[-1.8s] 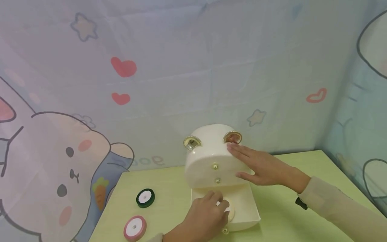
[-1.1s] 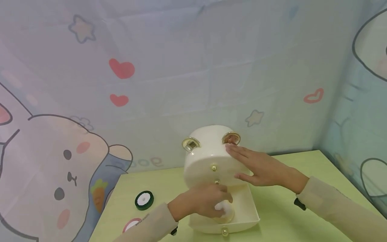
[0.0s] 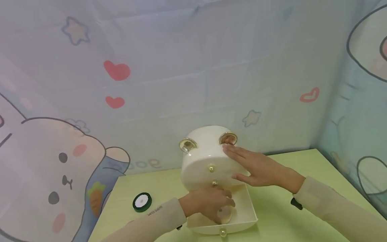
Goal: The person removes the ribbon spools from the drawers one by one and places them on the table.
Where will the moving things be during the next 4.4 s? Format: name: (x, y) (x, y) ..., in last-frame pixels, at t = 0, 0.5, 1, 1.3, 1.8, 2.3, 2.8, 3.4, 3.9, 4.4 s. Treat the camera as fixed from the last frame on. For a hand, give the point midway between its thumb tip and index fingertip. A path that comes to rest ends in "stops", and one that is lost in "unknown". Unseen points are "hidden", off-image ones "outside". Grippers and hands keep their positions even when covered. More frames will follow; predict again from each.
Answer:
cream ribbon spool: (222, 212) (223, 212) (223, 212) (223, 212) (221, 212) (212, 208) (201, 203) (179, 198) (165, 200) (161, 208)
left hand: (224, 209) (222, 211) (221, 210) (222, 211) (220, 209) (210, 205) (200, 200) (183, 196) (170, 197) (165, 204)

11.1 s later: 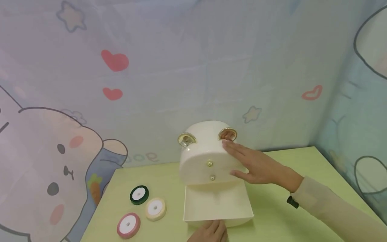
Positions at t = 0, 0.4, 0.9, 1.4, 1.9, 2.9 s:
cream drawer with gold knob: (218, 205) (218, 204) (216, 200) (215, 196) (215, 192) (214, 188)
left hand: (223, 233) (223, 232) (219, 214) (216, 203) (215, 195) (213, 189)

